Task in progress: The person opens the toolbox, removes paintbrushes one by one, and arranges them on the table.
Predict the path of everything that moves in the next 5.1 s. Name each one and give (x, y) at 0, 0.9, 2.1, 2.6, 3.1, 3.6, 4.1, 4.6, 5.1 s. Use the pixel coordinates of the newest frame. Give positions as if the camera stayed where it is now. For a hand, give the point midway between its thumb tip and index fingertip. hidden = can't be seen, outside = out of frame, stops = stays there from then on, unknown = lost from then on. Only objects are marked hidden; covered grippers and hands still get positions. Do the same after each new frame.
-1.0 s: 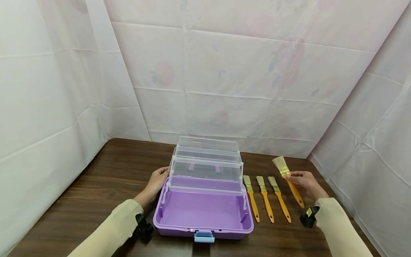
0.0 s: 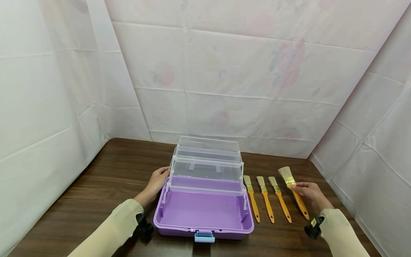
right hand: (290, 187) (290, 193) (289, 193) (289, 194) (290, 195) stops

